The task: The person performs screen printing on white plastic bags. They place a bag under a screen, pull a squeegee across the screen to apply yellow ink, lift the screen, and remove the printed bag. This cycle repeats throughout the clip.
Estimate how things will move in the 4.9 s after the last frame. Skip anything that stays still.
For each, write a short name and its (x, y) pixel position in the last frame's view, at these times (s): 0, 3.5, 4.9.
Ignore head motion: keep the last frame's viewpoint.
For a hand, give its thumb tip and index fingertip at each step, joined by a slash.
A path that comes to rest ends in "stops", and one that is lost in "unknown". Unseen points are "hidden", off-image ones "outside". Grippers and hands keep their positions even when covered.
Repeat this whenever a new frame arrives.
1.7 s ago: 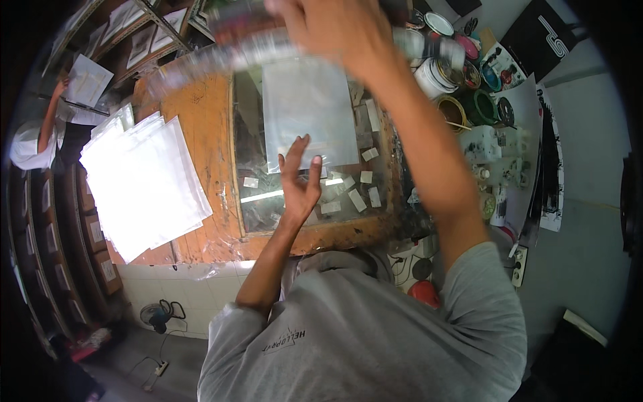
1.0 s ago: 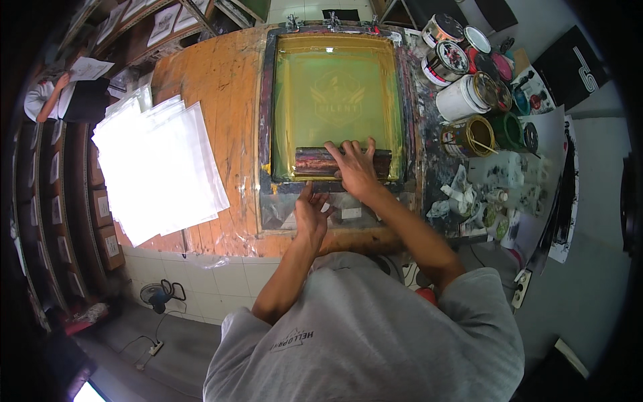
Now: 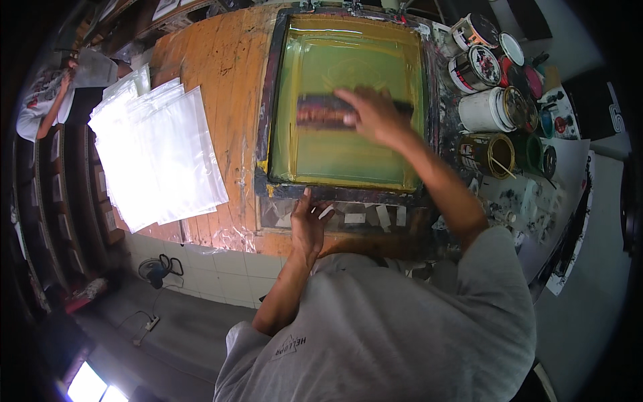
screen printing frame: (347, 106) (320, 5) (351, 102)
ink-stained squeegee: (352, 113) hidden (365, 64)
left hand: (303, 192)/(314, 194) (367, 172)/(361, 149) (315, 191)/(322, 191)

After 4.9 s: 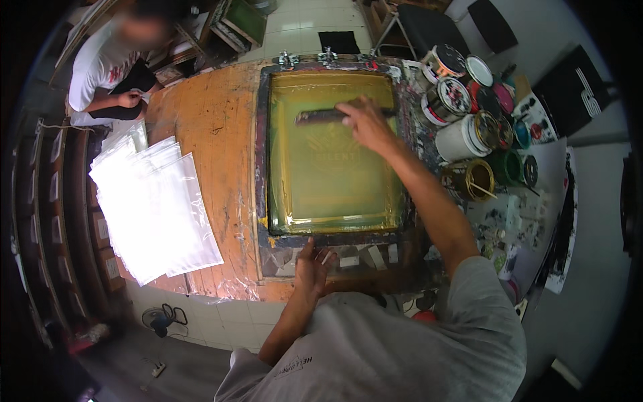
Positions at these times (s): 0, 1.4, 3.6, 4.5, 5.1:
screen printing frame: (335, 153) (336, 153) (321, 44) (279, 63) (297, 70)
ink-stained squeegee: (344, 116) (340, 187) hidden hidden hidden
white plastic bag: hidden hidden hidden (315, 150) (336, 154)
left hand: (310, 240)/(316, 239) (309, 236)/(314, 232) (215, 154)/(214, 152) (365, 180)/(356, 158) (351, 208)/(341, 187)
right hand: (349, 123)/(339, 108) (337, 193)/(327, 171) outside outside unknown

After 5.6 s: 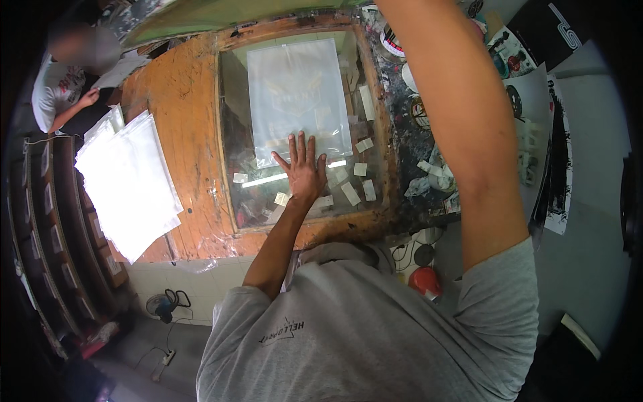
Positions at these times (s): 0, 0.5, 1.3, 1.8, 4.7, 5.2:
screen printing frame: (231, 12) (290, 97) (294, 98) (292, 97) hidden hidden
ink-stained squeegee: hidden (304, 142) (298, 93) (292, 55) hidden hidden
left hand: (322, 156)/(312, 137) (261, 186)/(276, 177) (270, 183)/(282, 188) (267, 187)/(278, 194) (324, 123)/(308, 103) (321, 153)/(307, 131)
right hand: outside (296, 144)/(282, 125) (298, 102)/(281, 78) (285, 68)/(273, 45) unknown

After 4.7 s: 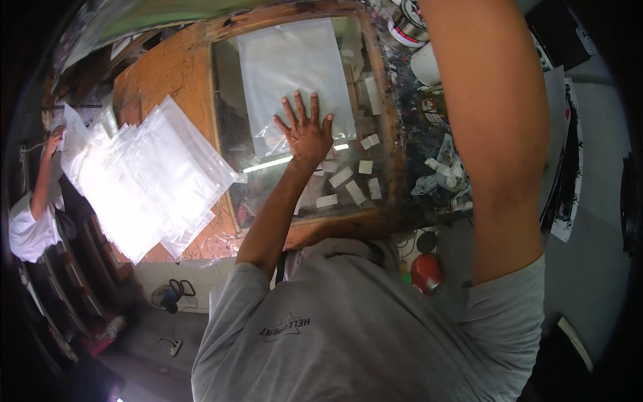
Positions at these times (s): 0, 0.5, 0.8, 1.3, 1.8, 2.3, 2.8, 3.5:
screen printing frame: hidden hidden hidden (200, 12) (272, 78) (296, 86) (290, 86) (296, 88)
ink-stained squeegee: hidden hidden hidden hidden (289, 118) (293, 26) (304, 143) (307, 135)
left hand: (329, 117)/(312, 95) (325, 148)/(310, 125) (330, 149)/(313, 126) (328, 149)/(310, 128) (271, 193)/(264, 163) (283, 187)/(289, 185) (287, 188)/(289, 184) (279, 181)/(287, 174)

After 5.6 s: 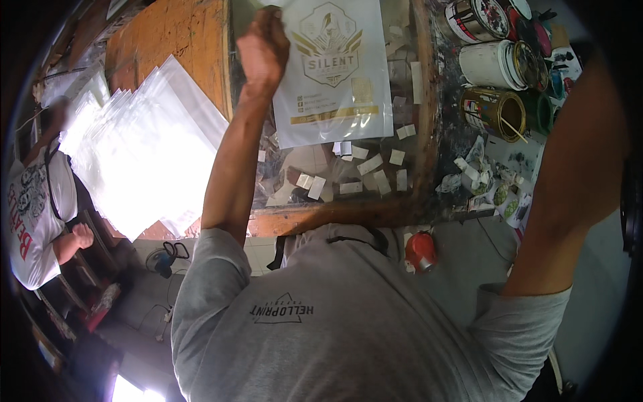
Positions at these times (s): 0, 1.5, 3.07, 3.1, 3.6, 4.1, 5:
screen printing frame: hidden hidden hidden hidden hidden outside (344, 64)
left hand: (276, 19)/(275, 12) (337, 116)/(290, 74) (372, 99)/(359, 70) (370, 101)/(356, 72) (359, 131)/(348, 103) (356, 133)/(345, 107) (299, 164)/(305, 151)

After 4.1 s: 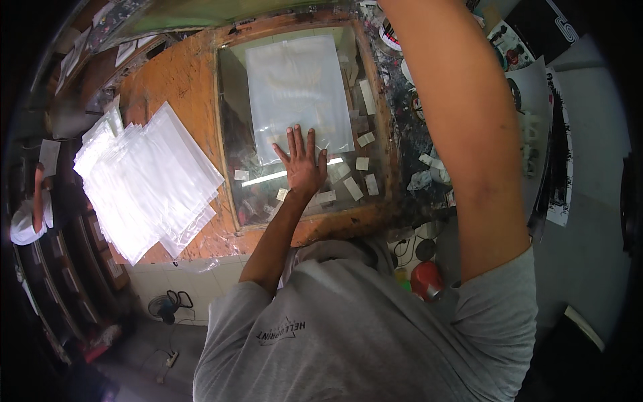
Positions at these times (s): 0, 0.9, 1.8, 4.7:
screen printing frame: (206, 12) (296, 91) (297, 90) hidden
ink-stained squeegee: hidden (305, 137) (290, 46) hidden
left hand: (323, 152)/(310, 130) (274, 176)/(281, 171) (273, 181)/(281, 183) (334, 123)/(327, 102)
right hand: outside (303, 141)/(287, 116) (289, 53)/(275, 30) unknown

